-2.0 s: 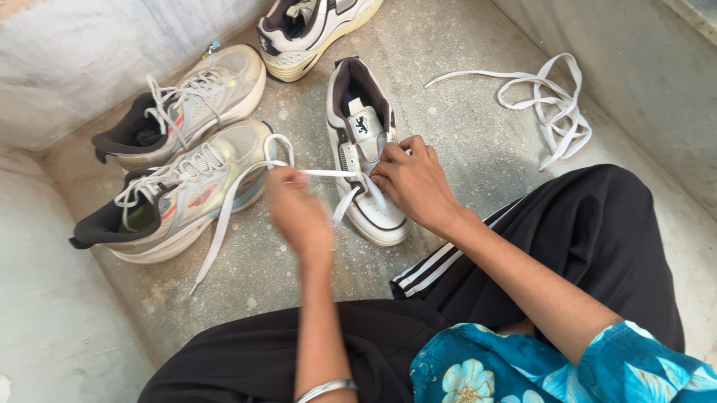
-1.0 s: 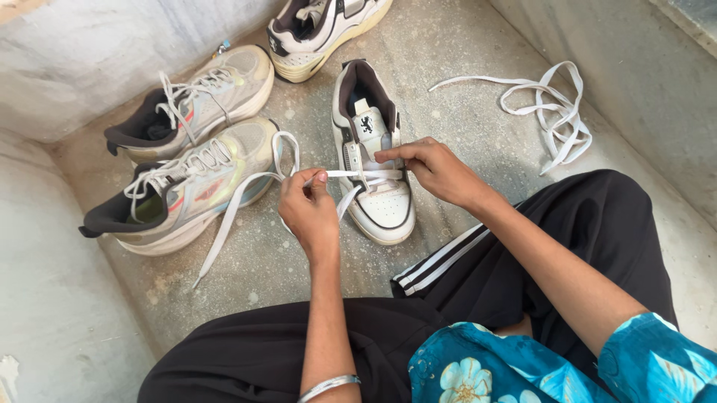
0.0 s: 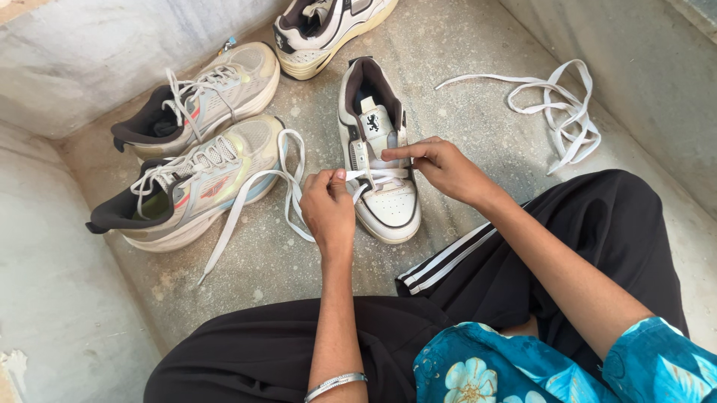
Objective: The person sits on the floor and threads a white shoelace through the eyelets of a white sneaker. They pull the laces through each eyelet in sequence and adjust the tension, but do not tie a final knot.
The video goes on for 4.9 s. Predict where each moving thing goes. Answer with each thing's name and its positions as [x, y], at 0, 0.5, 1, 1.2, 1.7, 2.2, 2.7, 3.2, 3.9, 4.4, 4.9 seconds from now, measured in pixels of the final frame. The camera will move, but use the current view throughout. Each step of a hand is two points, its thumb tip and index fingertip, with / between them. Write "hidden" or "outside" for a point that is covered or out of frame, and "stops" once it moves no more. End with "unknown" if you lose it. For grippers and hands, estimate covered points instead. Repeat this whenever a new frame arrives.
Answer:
white shoelace: [350, 176] [338, 174] [337, 173] [342, 177] [354, 191] [356, 190] [365, 153] [422, 135] [392, 190] [407, 163] [412, 182]
left hand: [340, 172]/[340, 177] [341, 179]/[333, 167] [350, 193]/[320, 177] [364, 201]/[349, 196] [348, 178]/[360, 197] [343, 187]/[341, 189] [266, 178]/[263, 168] [400, 211]/[409, 179] [333, 173]/[340, 199] [397, 192]/[381, 160] [399, 185]/[404, 173]
right hand: [412, 162]/[386, 157] [412, 163]/[387, 157] [407, 178]/[389, 152] [403, 192]/[387, 169] [372, 211]/[365, 188] [402, 164]/[391, 146] [521, 65]/[502, 71] [552, 59]/[526, 53] [566, 91]/[557, 87] [422, 175]/[415, 170] [424, 186]/[417, 188]

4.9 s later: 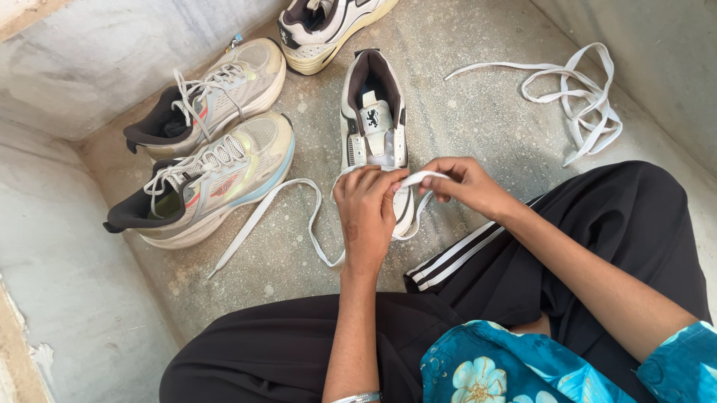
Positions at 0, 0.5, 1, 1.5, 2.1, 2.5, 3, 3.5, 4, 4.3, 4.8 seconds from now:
white sneaker with black trim: [375, 143] [372, 146] [374, 144] [379, 152] [378, 151] [381, 152] [385, 154] [376, 156] [364, 154] [374, 156] [378, 164]
white shoelace: [412, 179] [408, 187] [406, 176] [404, 183] [404, 182] [404, 183] [392, 175] [361, 163] [386, 173] [384, 183] [380, 186]
left hand: [398, 184]/[403, 171] [402, 187]/[403, 168] [398, 184]/[388, 157] [394, 183]/[396, 168] [397, 176]/[397, 166] [401, 179]/[400, 173] [378, 174]/[379, 173] [318, 157]/[296, 135] [356, 167]/[355, 168] [368, 177]/[363, 179] [380, 244]/[322, 180]
right hand: [425, 183]/[419, 185] [422, 189]/[406, 180] [422, 169]/[417, 162] [420, 175]/[415, 167] [411, 178]/[409, 168] [408, 179]/[409, 169] [401, 158]/[398, 153] [404, 167]/[387, 142] [435, 172]/[425, 147] [414, 169]/[406, 142] [408, 244]/[412, 252]

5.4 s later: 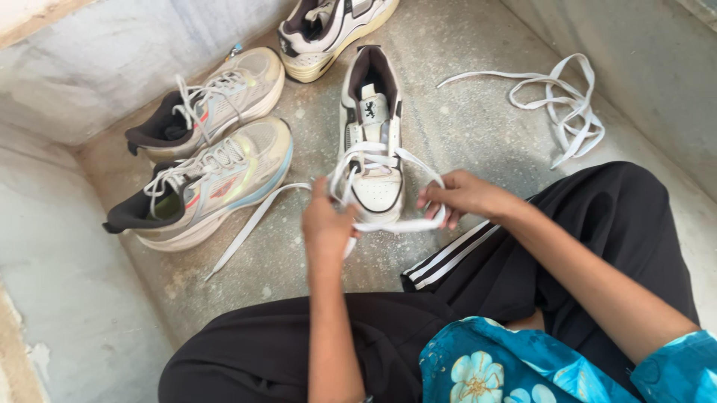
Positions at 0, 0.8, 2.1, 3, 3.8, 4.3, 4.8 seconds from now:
white sneaker with black trim: [373, 137] [366, 135] [379, 145] [381, 140] [381, 137] [404, 141] [406, 142]
white shoelace: [387, 224] [375, 180] [345, 157] [393, 171] [372, 158] [389, 165] [386, 122]
left hand: [356, 206]/[332, 182] [366, 174]/[357, 151] [262, 153]/[258, 155] [385, 161]/[387, 158] [346, 147]/[348, 145] [383, 161]/[370, 169] [325, 137]/[328, 154]
right hand: [426, 193]/[423, 206] [367, 157]/[369, 146] [402, 146]/[394, 131] [397, 153]/[396, 147] [409, 150]/[405, 147] [424, 147]/[420, 144] [429, 120]/[425, 131]

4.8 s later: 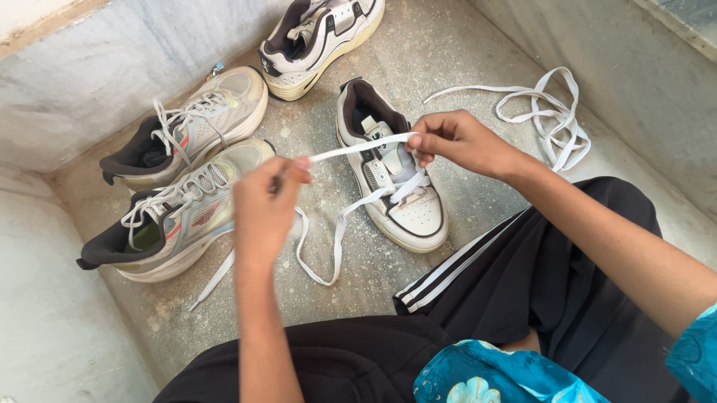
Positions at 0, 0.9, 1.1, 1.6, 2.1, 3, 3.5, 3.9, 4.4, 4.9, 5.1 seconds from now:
white sneaker with black trim: [390, 166] [390, 166] [390, 166] [390, 166] [390, 166] [388, 160] [387, 160] [386, 160] [389, 160] [370, 168] [370, 168]
white shoelace: [370, 146] [365, 160] [376, 179] [392, 187] [397, 190] [382, 192] [382, 190] [381, 191] [380, 191] [368, 184] [368, 183]
left hand: [307, 164]/[310, 181] [330, 181]/[343, 157] [380, 174]/[362, 136] [381, 180]/[381, 175] [392, 180]/[391, 174] [398, 187]/[378, 190] [393, 188]/[376, 181] [391, 185]/[376, 181] [367, 179]/[364, 182] [337, 173]/[341, 174] [329, 179]/[336, 179]
right hand: [414, 142]/[409, 153] [419, 114]/[418, 65] [390, 169]/[373, 144] [402, 188]/[412, 172] [406, 203]/[412, 184] [396, 174]/[390, 162] [394, 173]/[395, 155] [391, 172]/[391, 157] [397, 171]/[389, 156] [380, 110]/[371, 111] [381, 100]/[371, 122]

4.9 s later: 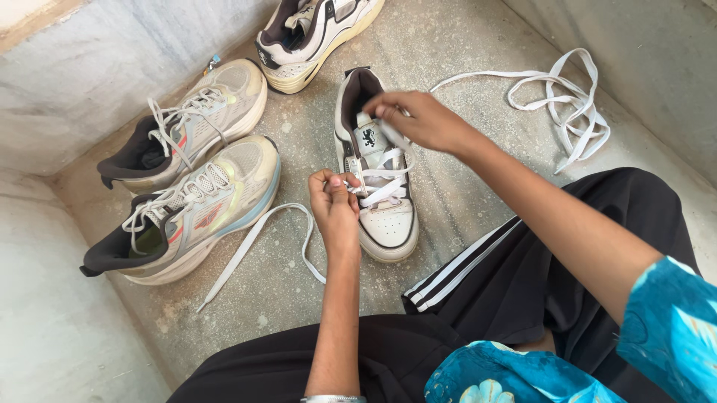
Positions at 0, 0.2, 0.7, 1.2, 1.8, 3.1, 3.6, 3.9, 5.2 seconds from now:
white sneaker with black trim: [375, 166] [375, 166] [375, 166] [360, 177] [377, 181] [367, 184] [364, 183] [367, 182] [372, 180]
white shoelace: [370, 185] [370, 184] [340, 191] [353, 192] [315, 198] [319, 200] [310, 196] [332, 215] [344, 217]
left hand: [336, 175]/[341, 175] [329, 181]/[336, 180] [260, 198]/[263, 198] [334, 199]/[330, 170] [202, 234]/[201, 222] [296, 204]/[284, 195] [273, 211]/[261, 196] [310, 210]/[306, 202] [335, 225]/[336, 229]
right hand: [379, 107]/[370, 107] [380, 95]/[370, 119] [400, 125]/[408, 108] [372, 152]/[363, 129] [403, 170]/[403, 132] [387, 174]/[377, 148] [381, 173]/[372, 149] [378, 174]/[370, 149] [351, 240]/[341, 211]

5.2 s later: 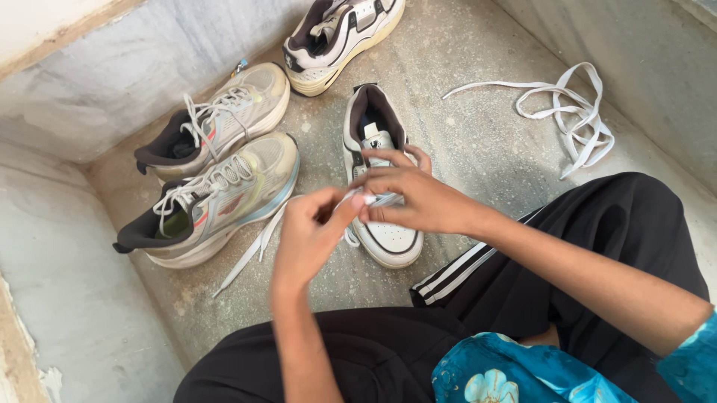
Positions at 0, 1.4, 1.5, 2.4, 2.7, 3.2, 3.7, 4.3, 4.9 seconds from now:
white shoelace: [364, 199] [388, 183] [389, 167] [424, 177] [421, 179] [418, 181] [416, 183] [368, 177] [394, 173]
left hand: [357, 203]/[356, 210] [380, 194]/[374, 171] [364, 194]/[359, 180] [400, 178]/[409, 160] [401, 181]/[408, 154] [405, 175]/[410, 154] [403, 178]/[401, 167] [271, 178]/[262, 181] [386, 180]/[390, 172]
right hand: [370, 220]/[361, 196] [395, 189]/[397, 189] [426, 145]/[416, 155] [449, 160]/[444, 150] [446, 168]/[442, 160] [428, 167]/[429, 159] [414, 139]/[405, 122] [409, 161]/[414, 151] [404, 159]/[406, 149]

